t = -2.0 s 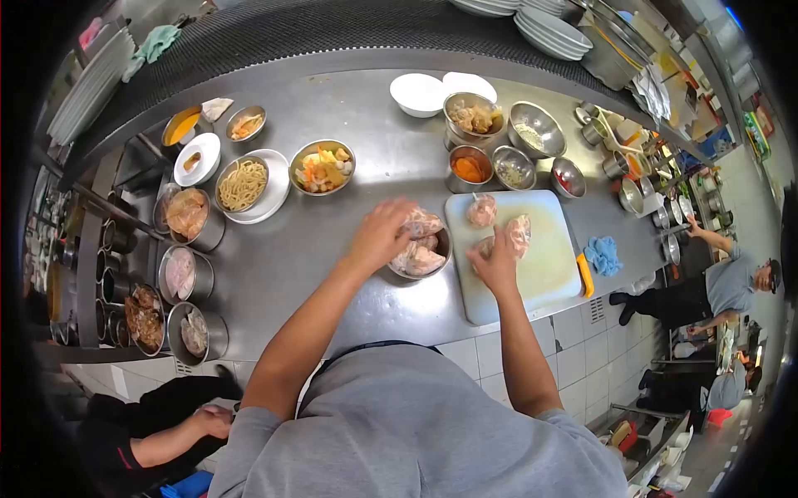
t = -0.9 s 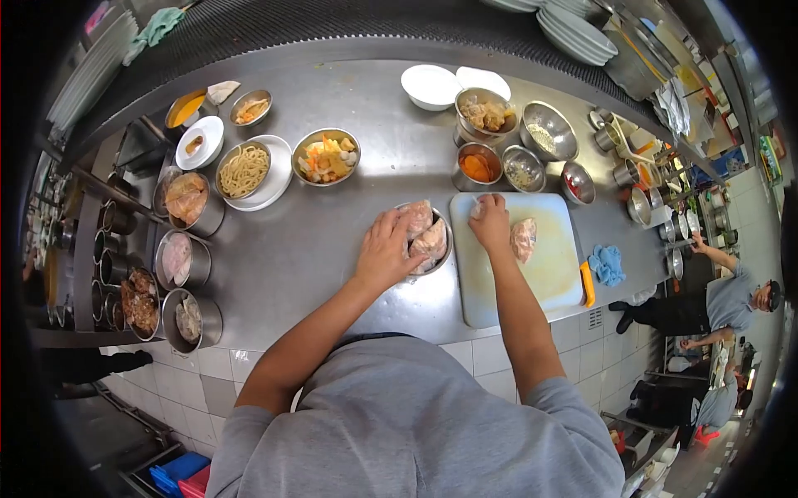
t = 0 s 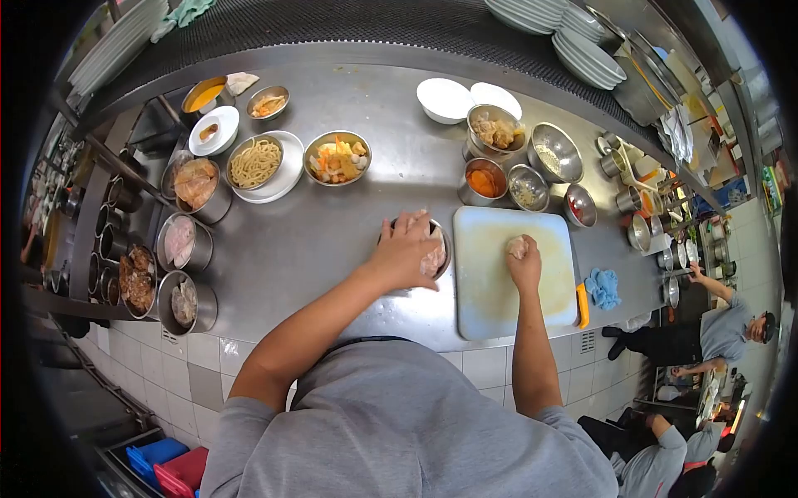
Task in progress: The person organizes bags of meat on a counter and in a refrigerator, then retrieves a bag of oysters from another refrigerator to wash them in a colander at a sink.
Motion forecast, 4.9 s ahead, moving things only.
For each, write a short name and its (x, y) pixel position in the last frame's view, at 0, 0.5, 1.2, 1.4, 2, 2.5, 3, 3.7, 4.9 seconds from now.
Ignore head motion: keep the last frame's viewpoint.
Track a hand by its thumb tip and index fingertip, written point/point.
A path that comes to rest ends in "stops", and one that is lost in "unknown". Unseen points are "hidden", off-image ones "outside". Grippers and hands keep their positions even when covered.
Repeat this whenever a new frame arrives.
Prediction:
small wrapped meat packet: (517, 248) (424, 246) hidden hidden hidden hidden hidden hidden hidden
steel bowl of wrapped meat packets: (418, 251) (418, 251) (413, 260) (405, 257) (159, 232) (139, 211) (143, 219) stops
left hand: (434, 273)/(441, 236) (411, 259)/(421, 221) (414, 259)/(414, 228) (387, 246)/(377, 230) (151, 252)/(130, 229) (126, 204)/(126, 205) (132, 214)/(132, 211) (209, 430)/(209, 426) (209, 472)/(212, 470)
right hand: (506, 252)/(524, 234) (433, 265)/(439, 233) (429, 251)/(436, 226) (432, 245)/(429, 231) (169, 245)/(183, 201) (125, 197)/(153, 184) (133, 209)/(151, 192) (189, 322)/(190, 318) (160, 401)/(170, 394)

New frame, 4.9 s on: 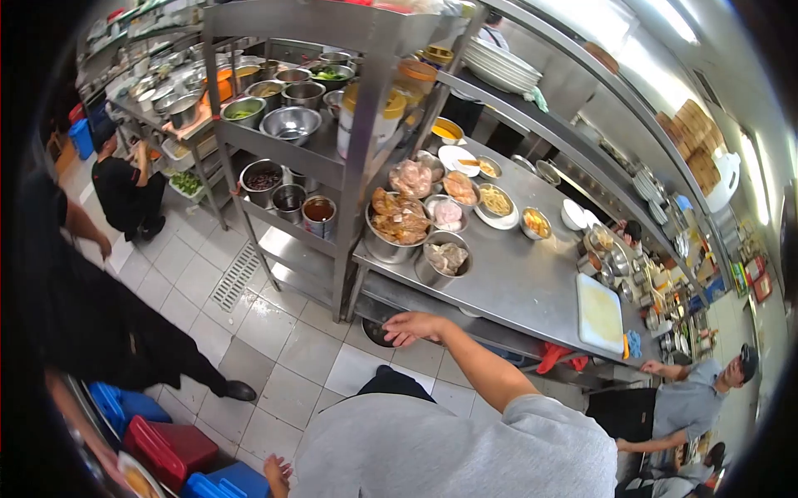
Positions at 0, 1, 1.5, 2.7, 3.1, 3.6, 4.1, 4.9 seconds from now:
left hand: (267, 456)/(269, 455) (265, 331)/(266, 334) (170, 338)/(175, 342) unknown
right hand: (388, 328)/(384, 329) (291, 266)/(274, 266) (192, 247)/(196, 246) (67, 224)/(70, 227) (51, 185)/(52, 188) unknown

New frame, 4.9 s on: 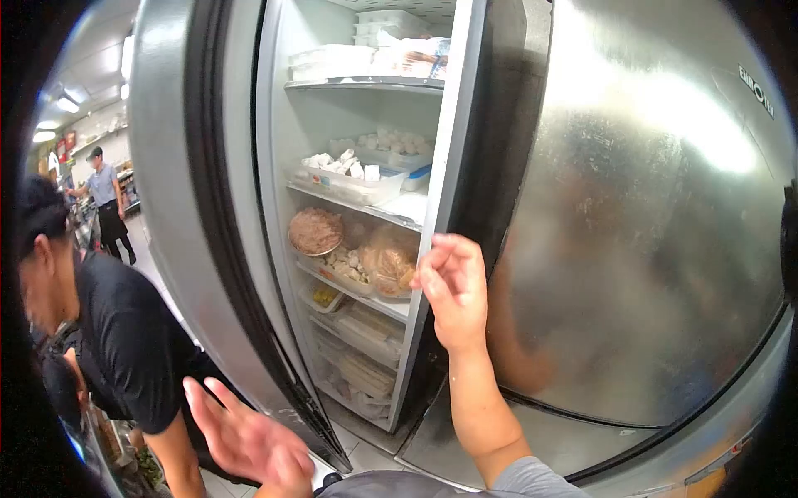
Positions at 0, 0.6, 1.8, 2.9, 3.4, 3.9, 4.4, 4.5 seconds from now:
grey refrigerator door: (190, 218) (203, 91) stops
large clear plastic bag of meat with blue print: (411, 56) hidden (396, 49) (398, 51) (424, 52) stops
left hand: (291, 456)/(200, 416) (366, 23)/(369, 16) (410, 5)/outside (440, 10)/outside (422, 4)/(428, 7) (426, 5)/(432, 9) (419, 11)/(422, 10) (415, 13)/(418, 12)
right hand: (421, 275)/(437, 242) (379, 34)/(388, 29) (380, 33)/(396, 33) (386, 42)/(393, 42) (450, 8)/(453, 12) (441, 9)/(440, 8) (434, 5)/(443, 2) (432, 3)/(444, 5)

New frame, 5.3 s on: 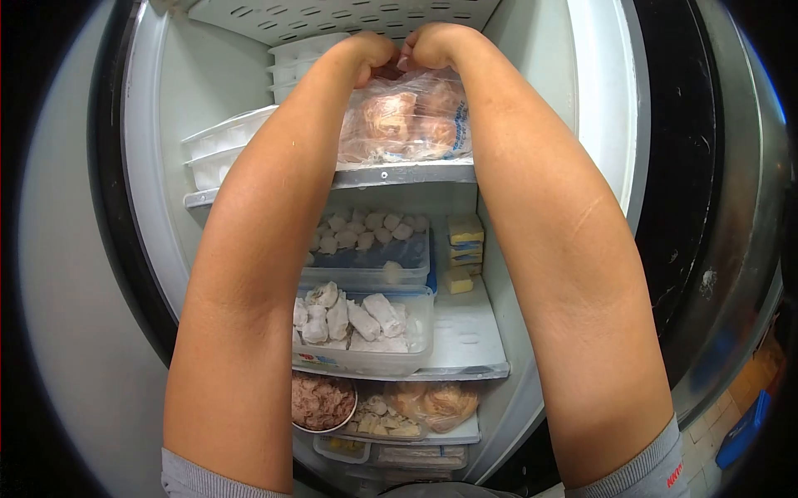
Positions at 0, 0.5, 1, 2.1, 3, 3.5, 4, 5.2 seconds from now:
large clear plastic bag of meat with blue print: (404, 118) (408, 118) (408, 118) (410, 117) stops
left hand: (400, 53)/(404, 61) (400, 53)/(403, 62) (404, 50)/(412, 56) (397, 52)/(396, 53) (388, 61)/(395, 58) (392, 55)/(395, 50) (386, 56)/(386, 55) (399, 41)/(408, 42)
right hand: (406, 63)/(407, 56) (403, 61)/(406, 58) (403, 66)/(409, 60) (414, 80)/(411, 69) (404, 45)/(413, 46) (414, 41)/(421, 45) (396, 39)/(399, 47) (401, 53)/(411, 53)

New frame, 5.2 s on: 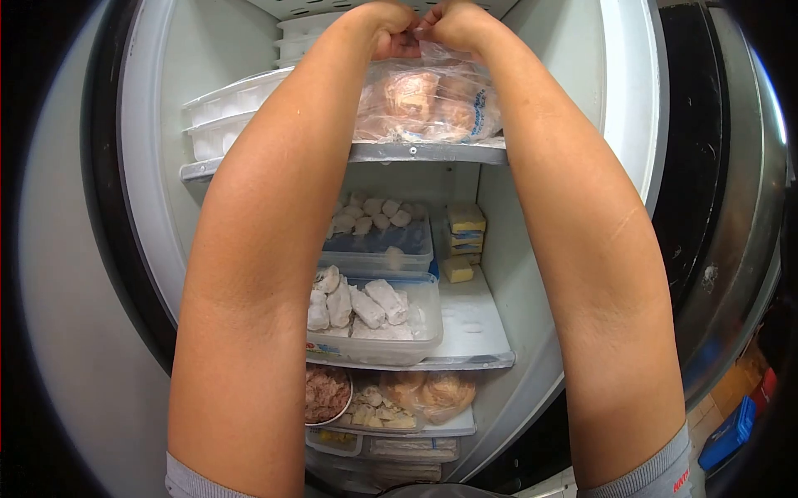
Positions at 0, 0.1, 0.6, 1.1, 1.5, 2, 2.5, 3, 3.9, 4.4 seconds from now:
left hand: (417, 24)/(428, 26) (415, 25)/(423, 28) (414, 51)/(422, 47) (421, 44)/(419, 46) (418, 50)/(426, 36) (415, 34)/(415, 38) (419, 26)/(423, 29) (413, 30)/(419, 29) (410, 38)/(415, 23) (395, 53)/(402, 41)
right hand: (419, 36)/(428, 38) (424, 38)/(429, 38) (424, 47)/(425, 45) (421, 41)/(430, 41) (423, 37)/(433, 36) (422, 22)/(430, 26) (419, 43)/(413, 36) (417, 39)/(421, 38) (441, 44)/(435, 46) (467, 37)/(472, 41)

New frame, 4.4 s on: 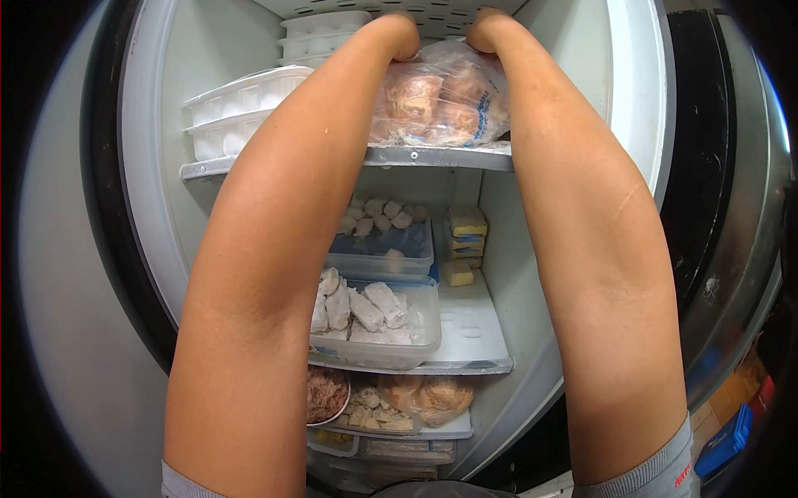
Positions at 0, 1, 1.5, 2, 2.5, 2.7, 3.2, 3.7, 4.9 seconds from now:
left hand: (399, 54)/(406, 42) (430, 34)/(442, 40) (443, 47)/(445, 47) (455, 30)/(451, 49) (449, 32)/(448, 37) (452, 34)/(448, 33) (436, 26)/(433, 3) (438, 56)/(429, 49) (307, 411)/(393, 306)
right hand: (472, 39)/(477, 44) (467, 59)/(471, 61) (479, 54)/(480, 55) (447, 31)/(445, 33) (448, 30)/(456, 26) (454, 27)/(461, 27) (453, 46)/(452, 52) (470, 60)/(468, 66) (547, 103)/(531, 80)

